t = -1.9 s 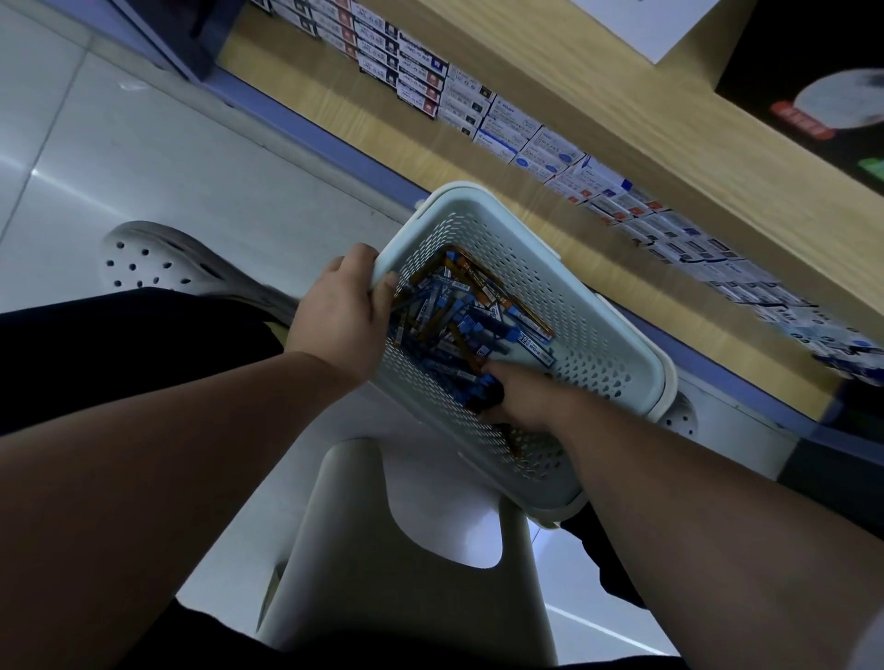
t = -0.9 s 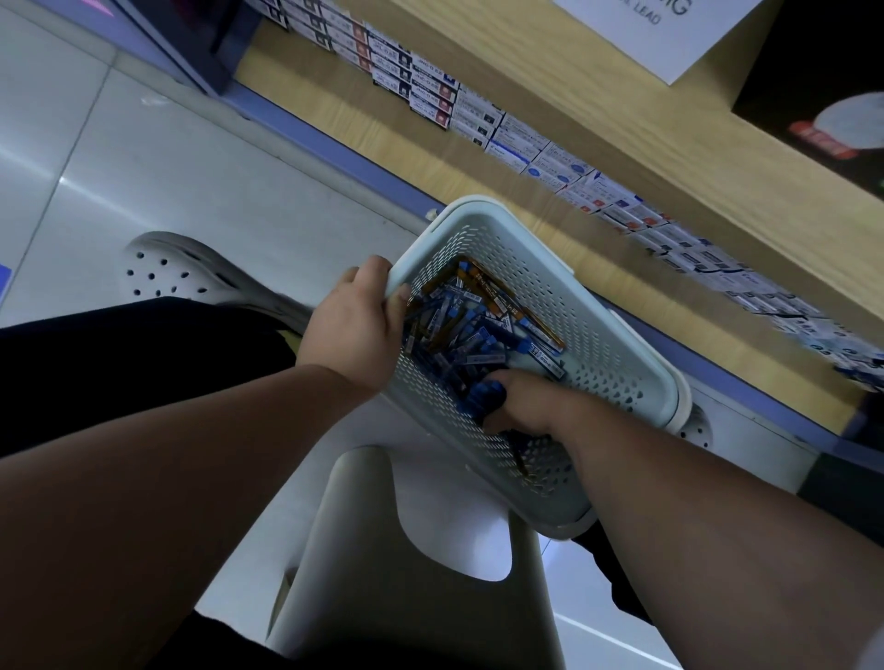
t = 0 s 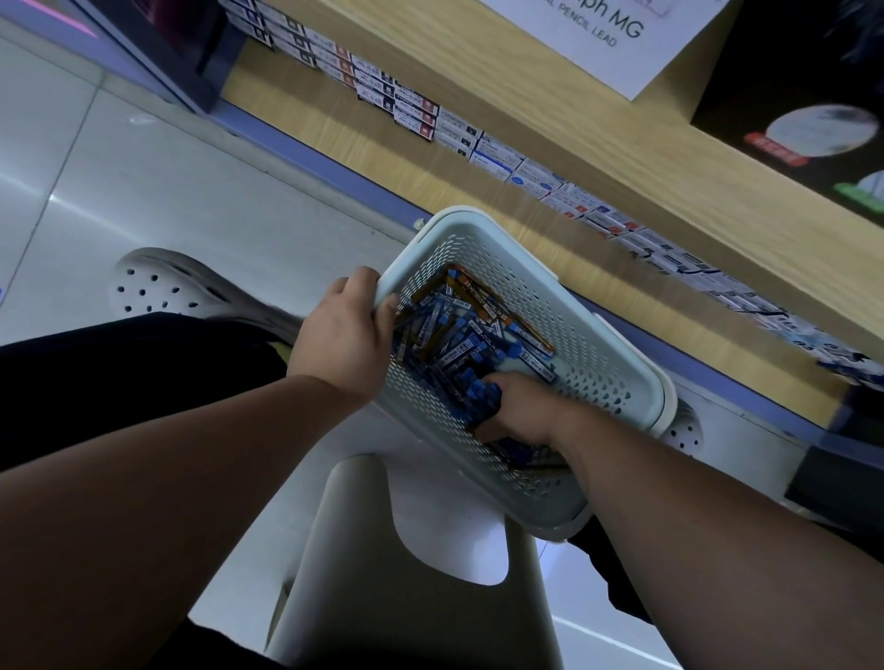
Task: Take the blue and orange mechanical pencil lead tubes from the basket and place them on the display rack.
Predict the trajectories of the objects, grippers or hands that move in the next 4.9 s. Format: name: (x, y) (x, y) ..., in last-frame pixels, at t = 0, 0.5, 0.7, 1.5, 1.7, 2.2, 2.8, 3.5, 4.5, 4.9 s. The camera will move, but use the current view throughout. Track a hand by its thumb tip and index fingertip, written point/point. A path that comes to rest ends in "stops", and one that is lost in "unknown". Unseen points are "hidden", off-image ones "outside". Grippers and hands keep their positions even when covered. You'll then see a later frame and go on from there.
bunch of blue pencil lead tubes: (485, 405) (483, 404) (484, 394) (536, 363) (676, 408) hidden outside outside outside outside
orange pencil lead tube: hidden hidden hidden (475, 373) (592, 424) hidden outside outside outside hidden
left hand: (391, 291)/(378, 295) (390, 291)/(375, 296) (390, 291)/(377, 296) (483, 347)/(473, 351) (632, 377)/(648, 351) unknown
right hand: (473, 437)/(483, 376) (466, 432)/(473, 370) (460, 416)/(479, 356) (478, 341)/(480, 313) (600, 368)/(565, 360) unknown

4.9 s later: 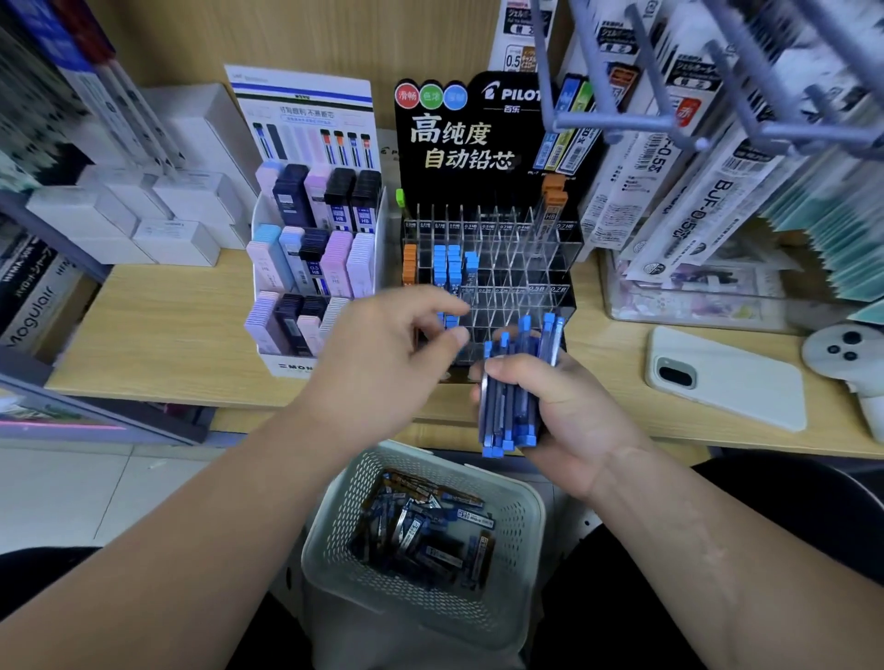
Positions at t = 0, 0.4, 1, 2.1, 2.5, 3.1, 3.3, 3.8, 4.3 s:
bunch of blue pencil lead tubes: (518, 387) (517, 386) (530, 378) (565, 366) (559, 365) (556, 365) (568, 355) (573, 355) (582, 360)
blue pencil lead tube: hidden (483, 396) (478, 369) (475, 269) (467, 272) (478, 280) stops
blue pencil lead tube: hidden hidden hidden hidden hidden hidden (525, 365) (528, 355) (522, 338)
left hand: (458, 330)/(469, 311) (481, 351)/(499, 349) (470, 335)/(485, 321) (475, 259)/(478, 259) (474, 266)/(472, 260) (508, 320)/(525, 322) (523, 371)/(520, 355) (512, 383)/(533, 370) (491, 342)/(508, 320)
right hand: (470, 369)/(478, 351) (481, 375)/(469, 356) (491, 356)/(493, 357) (527, 341)/(531, 337) (520, 342)/(529, 336) (516, 347)/(511, 327) (535, 324)/(546, 309) (543, 334)/(553, 313) (549, 341)/(560, 323)

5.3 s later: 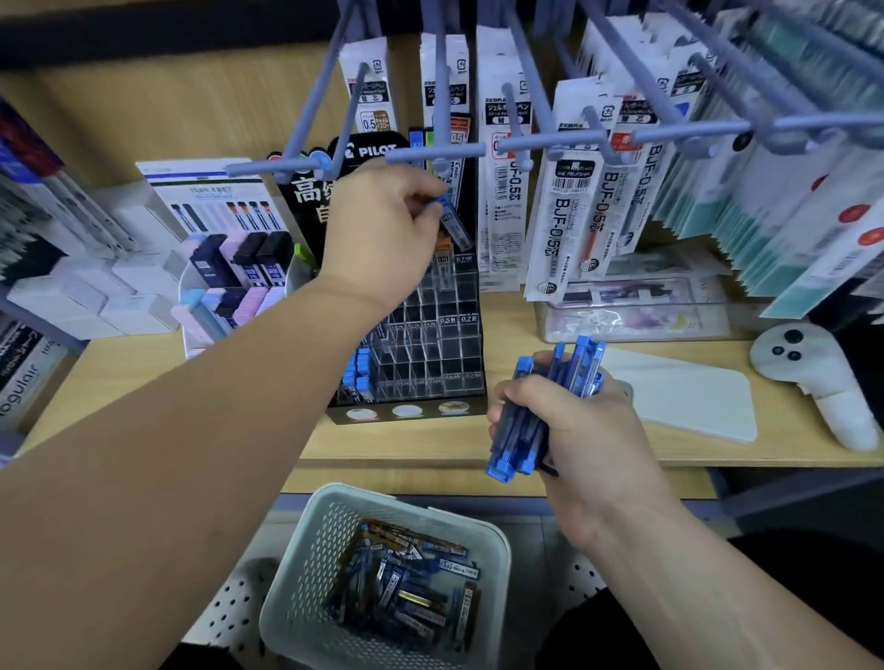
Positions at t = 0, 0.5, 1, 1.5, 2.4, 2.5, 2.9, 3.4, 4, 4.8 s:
bunch of blue pencil lead tubes: (543, 407) (531, 399) (529, 399) (526, 397) (460, 442) (450, 439) (443, 428) (455, 429) (462, 414) (514, 383)
blue pencil lead tube: hidden hidden hidden hidden (425, 452) (410, 449) (354, 318) (365, 300) stops
left hand: (433, 200)/(443, 188) (442, 175)/(442, 177) (457, 198)/(453, 197) (437, 225)/(407, 229) (432, 412)/(432, 408) (406, 406)/(410, 395) (338, 293)/(335, 272) (360, 277)/(367, 267) (373, 300)/(373, 288) (454, 411)/(465, 411)
right hand: (499, 391)/(529, 369) (487, 381)/(514, 360) (486, 382)/(516, 361) (474, 376)/(506, 349) (408, 438)/(423, 402) (394, 431)/(417, 390) (396, 412)/(417, 380) (409, 411)/(434, 379) (415, 392)/(440, 362) (472, 339)/(498, 338)

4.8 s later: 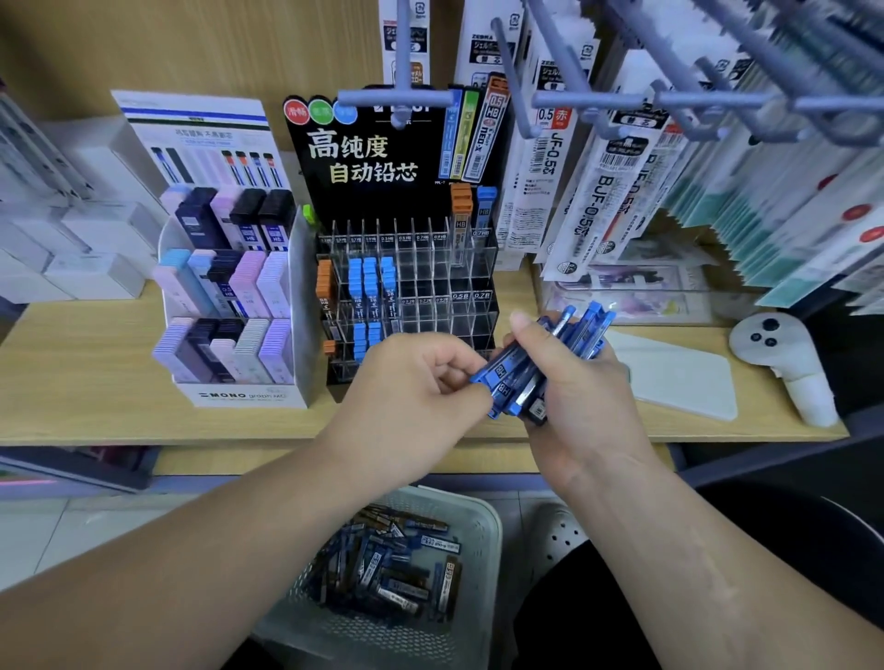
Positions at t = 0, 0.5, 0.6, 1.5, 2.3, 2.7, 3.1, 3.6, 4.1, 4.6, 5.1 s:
bunch of blue pencil lead tubes: (546, 362) (556, 363) (562, 362) (585, 357) (578, 359) (574, 359) (585, 356) (598, 359) (600, 360) (591, 359) (590, 356)
blue pencil lead tube: (503, 363) (478, 269) (467, 237) (480, 190) (491, 192) (489, 200) stops
blue pencil lead tube: hidden hidden hidden hidden hidden hidden (542, 369) (520, 332) (481, 213) (488, 198) (486, 194)
left hand: (485, 389)/(500, 389) (446, 274)/(446, 276) (439, 238)/(446, 235) (480, 153)/(467, 145) (492, 168)/(487, 167) (497, 164)/(483, 166) (528, 377)/(519, 365) (474, 318)/(490, 315) (470, 184)/(479, 166) (483, 199)/(481, 194) (493, 275)/(500, 284)
right hand: (507, 316)/(526, 316) (514, 334)/(548, 315) (521, 336)/(555, 316) (541, 329)/(575, 316) (535, 330)/(566, 312) (531, 328)/(561, 307) (542, 326)/(550, 304) (554, 319)/(578, 308) (557, 329)/(575, 305) (545, 328)/(565, 305) (551, 320)/(555, 300)

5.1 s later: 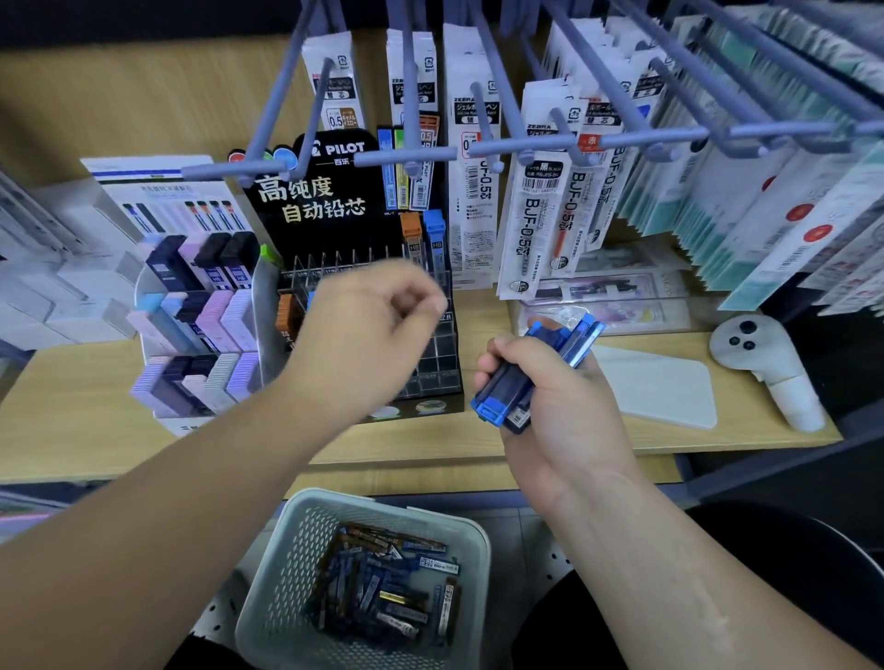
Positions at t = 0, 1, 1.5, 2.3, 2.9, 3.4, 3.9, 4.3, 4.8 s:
bunch of blue pencil lead tubes: (535, 373) (522, 375) (523, 378) (526, 376) (525, 374) (497, 382) (465, 406) (453, 418) (449, 433)
blue pencil lead tube: hidden (487, 353) (423, 273) (429, 236) (433, 216) stops
blue pencil lead tube: hidden hidden hidden hidden hidden (455, 384) (404, 398) (396, 415) (370, 437)
blue pencil lead tube: hidden hidden hidden hidden hidden hidden (432, 413) (424, 428) (421, 442)
left hand: (434, 300)/(440, 307) (466, 381)/(471, 379) (392, 264)/(399, 264) (420, 196)/(420, 187) (437, 237)/(425, 245) (448, 402)/(446, 382) (411, 436)/(410, 396) (391, 447)/(409, 358) (377, 398)/(388, 378)
right hand: (489, 341)/(502, 318) (489, 322)/(493, 324) (480, 336)/(498, 336) (483, 334)/(504, 327) (484, 331)/(502, 331) (456, 341)/(462, 340) (419, 376)/(433, 371) (402, 400)/(427, 379) (398, 417)/(418, 394)

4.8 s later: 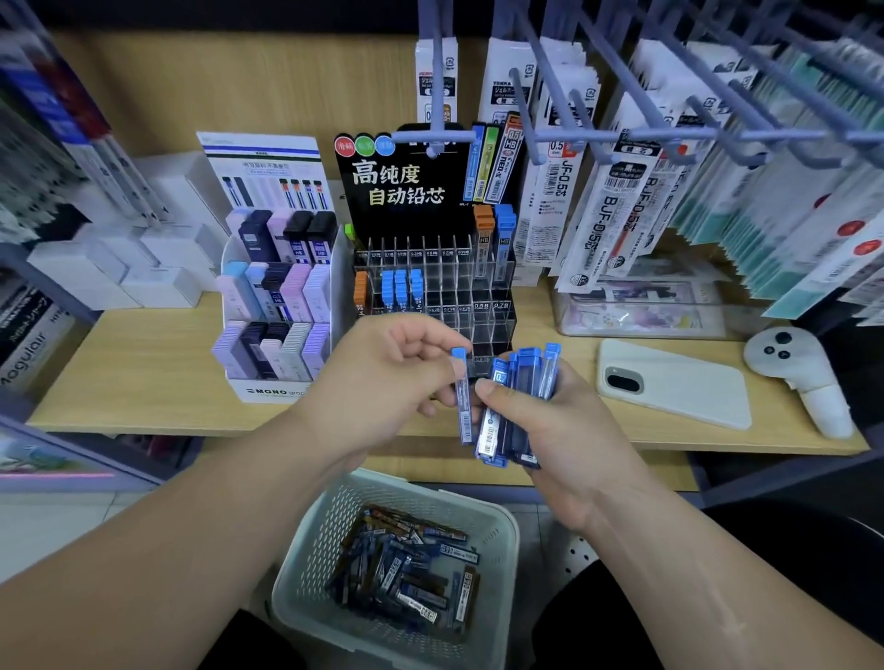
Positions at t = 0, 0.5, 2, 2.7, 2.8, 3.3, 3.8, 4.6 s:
bunch of blue pencil lead tubes: (518, 405) (519, 402) (529, 389) (567, 383) (570, 386) (566, 385) (567, 381) (537, 397)
blue pencil lead tube: (463, 395) (400, 294) (406, 277) stops
blue pencil lead tube: (492, 412) (495, 411) (502, 393) (479, 305) (473, 249) (504, 231) (509, 207) (509, 207)
left hand: (457, 367)/(469, 349) (396, 283)/(405, 266) (498, 330)/(518, 339) (456, 266)/(463, 264) (448, 230)/(452, 224) (489, 211)/(501, 206) (509, 232)/(502, 214) (508, 357)/(532, 365)
right hand: (475, 386)/(487, 370) (480, 381)/(494, 373) (489, 364)/(491, 351) (522, 351)/(534, 344) (527, 353)/(536, 346) (526, 353)/(543, 347) (522, 347)/(540, 339) (487, 378)/(491, 361)

